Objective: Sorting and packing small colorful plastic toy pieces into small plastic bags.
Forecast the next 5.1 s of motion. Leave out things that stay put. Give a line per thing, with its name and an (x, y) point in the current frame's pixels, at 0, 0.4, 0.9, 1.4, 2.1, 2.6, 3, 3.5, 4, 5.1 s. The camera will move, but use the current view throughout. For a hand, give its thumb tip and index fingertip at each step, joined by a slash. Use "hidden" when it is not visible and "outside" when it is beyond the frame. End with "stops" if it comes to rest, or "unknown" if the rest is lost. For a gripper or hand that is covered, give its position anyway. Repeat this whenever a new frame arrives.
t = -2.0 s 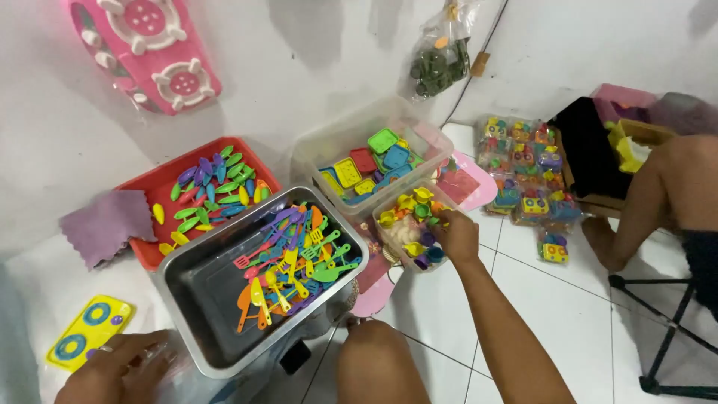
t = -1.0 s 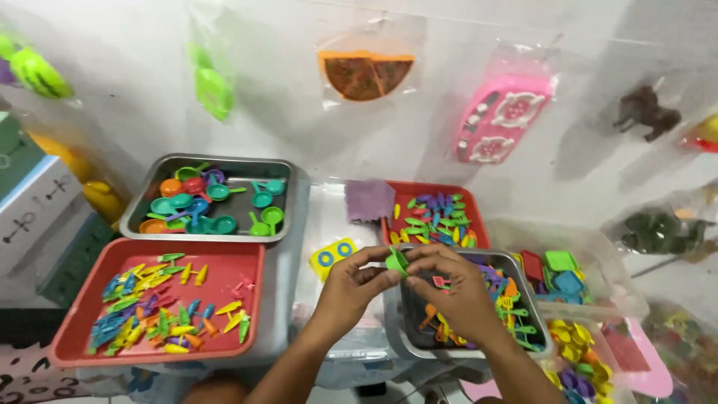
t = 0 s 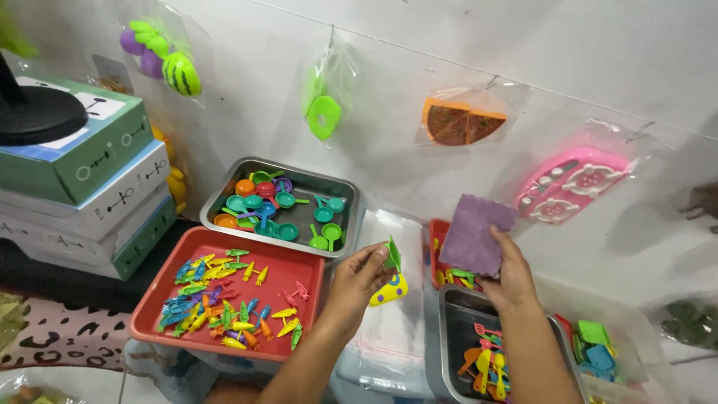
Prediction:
purple cloth: (477, 235) (428, 277) (437, 308) (466, 284) (426, 292) (436, 295) (434, 293) (446, 298) (425, 287) (459, 290)
small green toy pot: (392, 255) (422, 266) (461, 280) (442, 281) hidden hidden hidden (436, 281) hidden (435, 320)
left hand: (383, 252)/(387, 242) (414, 284)/(424, 288) (438, 294)/(443, 270) (408, 275)/(421, 257) (416, 275)/(428, 291) (423, 291)/(425, 285) (419, 288)/(433, 288) (423, 288)/(422, 276) (419, 291)/(425, 287) (454, 324)/(434, 297)
right hand: (493, 228)/(488, 222) (435, 307)/(431, 282) (436, 308)/(430, 294) (475, 291)/(473, 281) (421, 308)/(427, 284) (430, 318)/(441, 282) (434, 314)/(448, 299) (441, 309)/(447, 296) (425, 306)/(425, 289) (475, 292)/(472, 293)

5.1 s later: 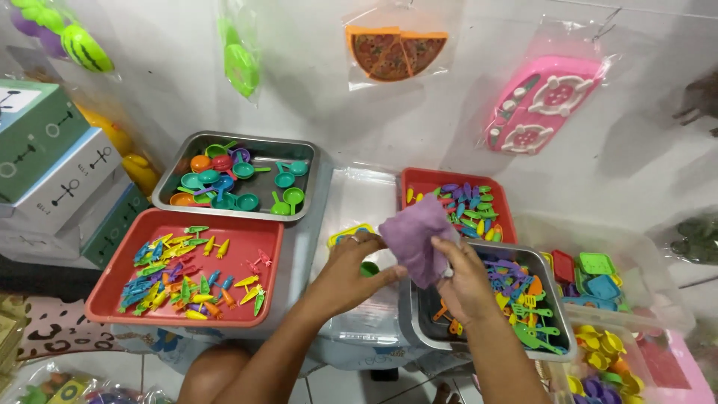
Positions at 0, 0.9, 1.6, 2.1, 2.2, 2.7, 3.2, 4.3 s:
purple cloth: (420, 238) (318, 216) (345, 229) (375, 237) (385, 244) (381, 265) (386, 281) (389, 270)
pink toy cutlery set: (465, 280) (465, 280) (464, 273) (457, 262) (436, 269) (402, 276) (411, 265) (408, 252)
left hand: (407, 272)/(394, 247) (308, 199)/(311, 202) (343, 209)/(340, 223) (378, 225)/(379, 241) (390, 231)/(388, 246) (386, 255)/(391, 257) (383, 260)/(393, 241) (394, 263)/(399, 244)
right hand: (434, 237)/(432, 238) (497, 238)/(479, 222) (465, 278)/(468, 273) (472, 248)/(466, 243) (450, 250)/(436, 247) (404, 260)/(409, 244) (411, 241)/(407, 225) (416, 241)/(418, 228)

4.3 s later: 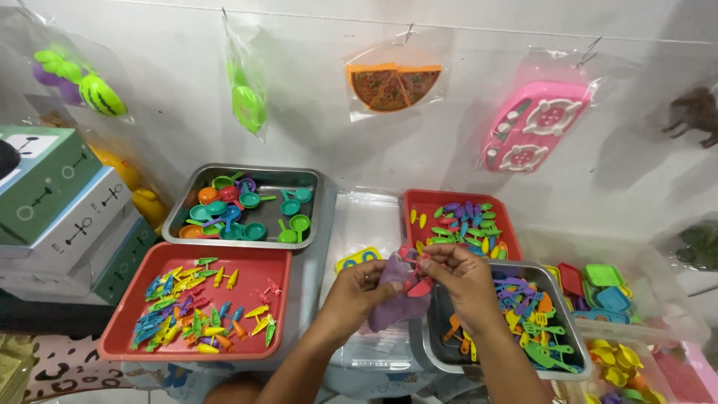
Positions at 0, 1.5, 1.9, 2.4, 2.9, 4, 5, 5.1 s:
purple cloth: (398, 294) (387, 265) (391, 275) (386, 267) (350, 253) (390, 294) (282, 250) (278, 249)
pink toy cutlery set: (416, 275) (399, 243) (406, 247) (405, 250) (424, 274) (417, 287) (359, 250) (359, 250)
left hand: (403, 287)/(406, 268) (379, 258)/(384, 244) (387, 267)/(392, 257) (388, 263)/(394, 256) (340, 243)/(352, 238) (398, 285)/(383, 295) (272, 251)/(275, 247) (265, 244)/(273, 238)
right hand: (423, 263)/(424, 250) (421, 262)/(421, 251) (435, 253)/(437, 241) (426, 260)/(427, 244) (447, 250)/(442, 237) (409, 269)/(412, 259) (383, 249)/(391, 236) (382, 252)/(394, 235)

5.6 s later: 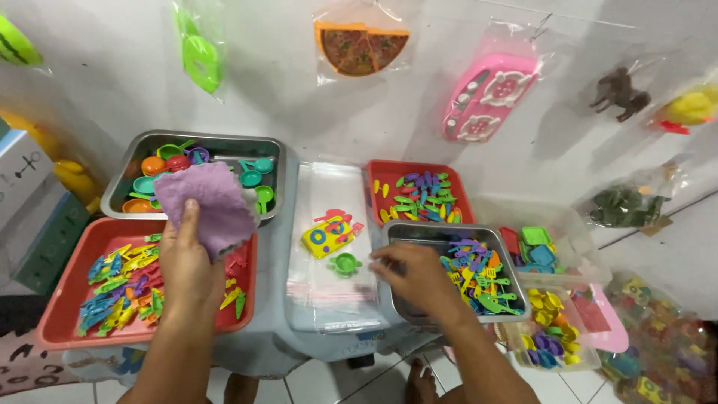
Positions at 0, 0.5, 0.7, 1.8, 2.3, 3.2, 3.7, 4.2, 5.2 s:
purple cloth: (209, 206) (267, 209) (277, 209) (354, 240) (357, 237) (362, 242) (356, 253) (358, 261) (356, 259)
green toy vegetable pair: hidden hidden hidden (362, 229) (366, 228) (385, 214) (371, 246) stops
left hand: (186, 201)/(196, 197) (251, 200)/(264, 197) (261, 202)/(272, 198) (354, 238)/(352, 224) (353, 228)/(362, 226) (339, 238)/(343, 254) (341, 236)/(357, 243) (361, 238)/(370, 240) (362, 240)/(364, 241)
right hand: (373, 266)/(369, 258) (401, 214)/(400, 208) (403, 208)/(399, 203) (368, 241)/(364, 228) (370, 238)/(367, 227) (394, 224)/(400, 211) (376, 244)/(379, 220) (369, 246)/(368, 236) (365, 252)/(373, 224)

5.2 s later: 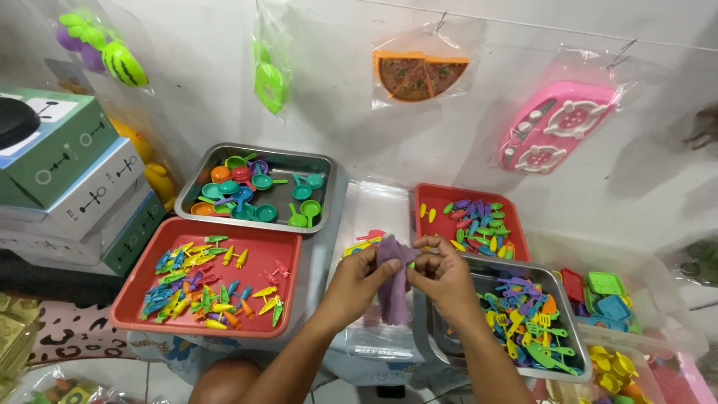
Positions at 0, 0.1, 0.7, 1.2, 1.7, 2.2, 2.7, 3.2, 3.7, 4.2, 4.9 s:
purple cloth: (393, 281) (392, 282) (317, 259) (395, 276) (456, 248) (457, 248) (462, 229) (403, 266) (399, 262) (417, 252) (417, 266)
green toy vegetable pair: (412, 265) (407, 266) (388, 266) (383, 269) (377, 272) stops
teal toy pan: hidden hidden hidden hidden hidden hidden (356, 218) (371, 229) (388, 241) (405, 253) (409, 243)
left hand: (400, 262)/(403, 262) (398, 259)/(399, 267) (321, 230)/(325, 236) (378, 273)/(374, 262) (255, 183)/(265, 168) (253, 166)/(259, 166) (348, 219)/(347, 228) (386, 261)/(386, 263) (383, 253)/(385, 246) (397, 257)/(400, 249) (405, 275)/(407, 282)
right hand: (403, 274)/(414, 246) (399, 275)/(410, 242) (392, 271)/(397, 250) (408, 277)/(408, 268) (470, 226)/(477, 235) (472, 225)/(476, 225) (460, 237)/(467, 232) (396, 275)/(397, 253) (402, 263)/(393, 251) (426, 258)/(419, 245) (410, 270)/(404, 262)

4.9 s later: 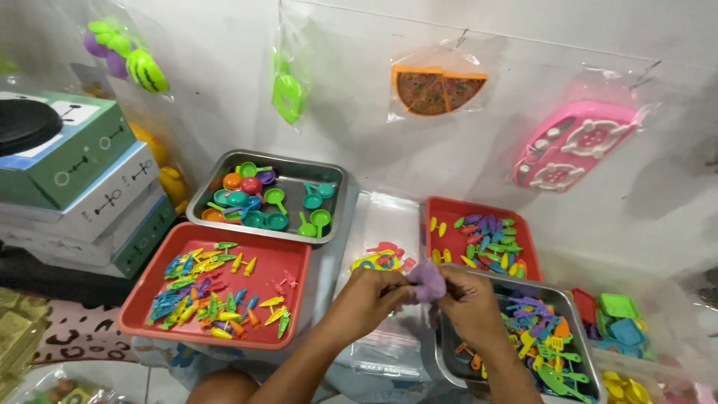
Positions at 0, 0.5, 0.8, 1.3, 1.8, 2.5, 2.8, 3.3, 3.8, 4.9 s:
purple cloth: (425, 283) (432, 266) (432, 284) (423, 276) (476, 269) (432, 289) (410, 281) (404, 285) (401, 295) (411, 310)
teal toy pan: (418, 260) (421, 253) (419, 267) (401, 260) (397, 264) (390, 270) hidden hidden hidden (376, 278)
left hand: (413, 292)/(415, 299) (411, 266)/(414, 276) (416, 278)/(410, 250) (405, 260)/(403, 255) (381, 257)/(383, 260) (412, 271)/(417, 256) (397, 269)/(391, 248) (400, 273)/(390, 259) (404, 268)/(410, 266) (370, 326)/(354, 321)
right hand: (418, 287)/(412, 279) (423, 268)/(421, 253) (430, 274)/(424, 260) (412, 276)/(421, 297) (526, 254)/(473, 246) (501, 267)/(426, 260) (423, 275)/(426, 263) (420, 278)/(437, 245) (422, 281)/(424, 252) (430, 283)/(422, 277)

